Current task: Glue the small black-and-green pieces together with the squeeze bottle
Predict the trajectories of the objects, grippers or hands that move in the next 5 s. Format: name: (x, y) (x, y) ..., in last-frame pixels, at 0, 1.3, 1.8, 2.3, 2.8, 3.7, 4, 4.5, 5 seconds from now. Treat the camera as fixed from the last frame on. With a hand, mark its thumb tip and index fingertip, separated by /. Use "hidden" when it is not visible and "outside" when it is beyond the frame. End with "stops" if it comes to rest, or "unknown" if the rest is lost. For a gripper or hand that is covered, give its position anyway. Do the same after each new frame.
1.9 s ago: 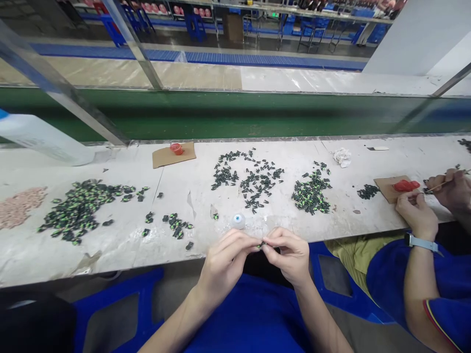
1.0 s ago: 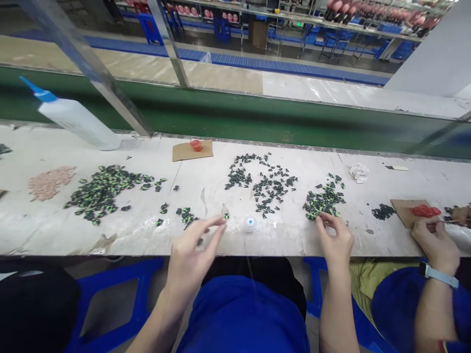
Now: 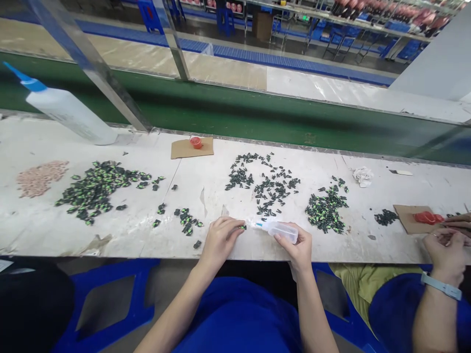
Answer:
small squeeze glue bottle with blue tip: (281, 231) (270, 225) (271, 226) (270, 227) (291, 224) (245, 224) stops
small black-and-green piece: (244, 227) (244, 228) (244, 228) (244, 228) (243, 227) (223, 232) (245, 256) (263, 247) (266, 247)
left hand: (241, 227)/(245, 223) (239, 227)/(240, 216) (239, 228)/(240, 217) (240, 228)/(240, 217) (240, 228)/(242, 218) (217, 236)/(218, 230) (239, 257)/(246, 256) (258, 250)/(266, 245) (261, 252)/(271, 247)
right hand: (274, 233)/(275, 228) (267, 223)/(265, 229) (269, 222)/(267, 231) (267, 223)/(266, 231) (287, 223)/(284, 223) (281, 213)/(270, 209) (282, 213)/(278, 218) (270, 248)/(267, 249) (268, 249)/(266, 250)

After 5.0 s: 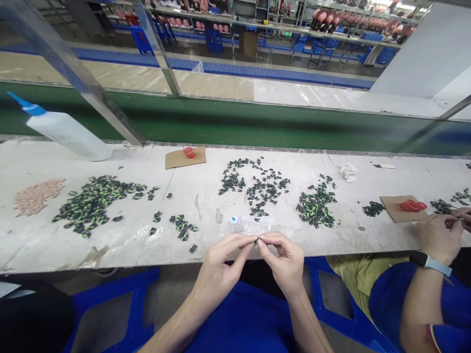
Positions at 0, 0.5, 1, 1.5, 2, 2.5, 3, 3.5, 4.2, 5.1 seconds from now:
small squeeze glue bottle with blue tip: (236, 223) (236, 223) (236, 223) (235, 220) (258, 220) (252, 222) (251, 222) (252, 221) (263, 218) (226, 209)
small black-and-green piece: (257, 240) (258, 241) (292, 223) hidden hidden hidden hidden hidden hidden hidden
small black-and-green piece: hidden hidden hidden (195, 241) (229, 230) stops
tiny black piece: (258, 238) (260, 241) (292, 223) hidden hidden hidden hidden hidden hidden hidden
left hand: (251, 245)/(260, 240) (256, 246)/(255, 231) (257, 253)/(260, 233) (191, 245)/(196, 245) (225, 231)/(228, 227) (224, 231)/(228, 227) (224, 232)/(227, 227) (224, 232)/(227, 228) (224, 232)/(227, 228) (229, 235)/(231, 233)
right hand: (258, 242)/(256, 243) (263, 245)/(263, 236) (294, 227)/(293, 225) (237, 231)/(243, 213) (256, 226)/(261, 220) (252, 221)/(256, 228) (252, 221)/(255, 228) (253, 220)/(257, 228) (261, 218)/(263, 222) (277, 203)/(268, 202)

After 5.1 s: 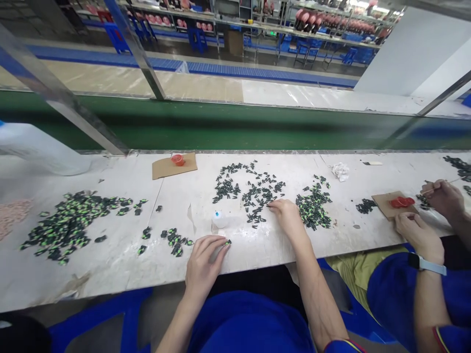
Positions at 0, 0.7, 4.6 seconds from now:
small black-and-green piece: (228, 242) (245, 233) hidden
tiny black piece: (268, 205) (249, 225) hidden
left hand: (226, 246)/(228, 243) (243, 235)/(245, 233) (202, 228)/(202, 221)
right hand: (274, 207)/(265, 207) (250, 232)/(248, 232) unknown

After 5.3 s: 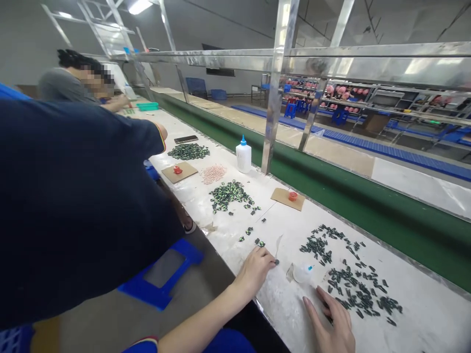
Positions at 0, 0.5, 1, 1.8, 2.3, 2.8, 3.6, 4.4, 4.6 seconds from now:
small squeeze glue bottle with blue tip: (303, 276) (303, 276) (303, 276) hidden hidden (360, 349) (340, 345) stops
small black-and-green piece: (277, 262) (281, 265) (284, 274) (286, 267) (293, 287) (300, 308) (301, 316) stops
left hand: (274, 263)/(277, 266) (281, 268)/(280, 269) (281, 270)/(289, 271) (281, 270)/(292, 261) (308, 316)/(305, 307) (301, 308)/(303, 311) (296, 310)/(298, 310) stops

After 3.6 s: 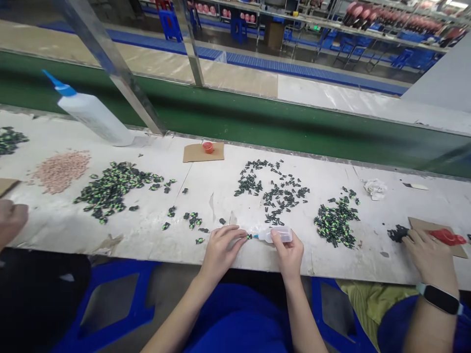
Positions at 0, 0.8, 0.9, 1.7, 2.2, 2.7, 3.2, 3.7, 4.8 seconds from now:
small squeeze glue bottle with blue tip: (276, 235) (276, 234) (277, 235) (276, 236) (253, 217) (241, 213) stops
small black-and-green piece: (249, 236) (249, 236) (249, 236) (248, 236) (248, 237) (249, 238) (253, 238) (254, 240) (261, 239)
tiny black piece: hidden hidden hidden hidden hidden (273, 226) (262, 234) (256, 238) (262, 238)
left hand: (245, 236)/(246, 235) (245, 236)/(247, 236) (244, 237)/(246, 235) (244, 236)/(246, 236) (244, 237)/(248, 235) (243, 237)/(246, 239) (248, 239)/(254, 238) (250, 241)/(256, 240) (254, 238)/(261, 239)
right hand: (273, 230)/(272, 238) (273, 230)/(272, 236) (274, 230)/(274, 236) (273, 230)/(273, 236) (246, 224)/(259, 216) (272, 228)/(272, 226) (267, 235)/(260, 234) (260, 242)/(251, 241) (263, 249)/(263, 250)

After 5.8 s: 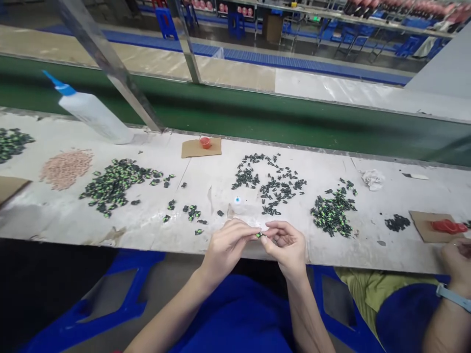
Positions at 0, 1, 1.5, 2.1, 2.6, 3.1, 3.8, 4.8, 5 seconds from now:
small squeeze glue bottle with blue tip: (238, 205) (238, 205) (277, 221) (274, 227) (271, 227) (272, 227) (278, 227) (241, 216) (241, 216)
small black-and-green piece: (220, 213) (223, 211) (246, 228) (245, 229) (246, 228) (246, 229) (246, 228) (228, 228) (235, 232)
left hand: (254, 234)/(264, 232) (220, 210)/(228, 210) (245, 226)/(248, 228) (245, 229)/(244, 226) (245, 229)/(244, 227) (245, 229)/(243, 227) (245, 229)/(244, 228) (226, 233)/(223, 230) (232, 238)/(231, 235)
right hand: (259, 237)/(263, 226) (236, 217)/(246, 197) (270, 225)/(277, 221) (270, 222)/(272, 228) (267, 223)/(270, 230) (269, 222)/(272, 231) (276, 220)/(278, 229) (280, 214)/(271, 213) (282, 218)/(277, 221)

